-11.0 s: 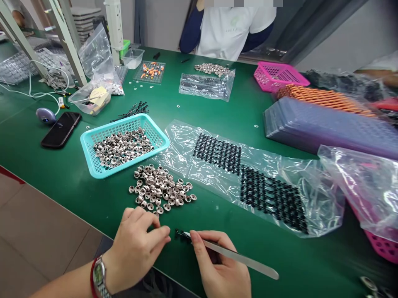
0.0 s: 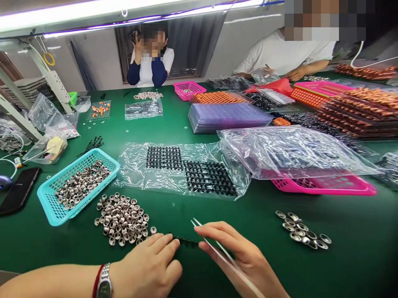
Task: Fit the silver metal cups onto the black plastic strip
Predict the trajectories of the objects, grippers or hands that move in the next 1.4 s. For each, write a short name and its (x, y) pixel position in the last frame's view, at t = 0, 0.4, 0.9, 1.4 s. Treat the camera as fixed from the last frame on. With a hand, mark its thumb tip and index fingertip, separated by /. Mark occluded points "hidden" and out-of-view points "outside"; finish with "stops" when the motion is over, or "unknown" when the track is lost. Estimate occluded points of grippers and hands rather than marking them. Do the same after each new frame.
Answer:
metal tweezers: (228, 259) (220, 241) (209, 238) (207, 239)
black plastic strip: (189, 243) (182, 238) (198, 239) (199, 240)
left hand: (175, 277)/(175, 267) (185, 272)/(177, 273) (184, 268)/(178, 270) (183, 267)/(178, 268)
right hand: (200, 241)/(192, 238) (187, 228)/(189, 233) (179, 230)/(182, 238) (178, 229)/(179, 238)

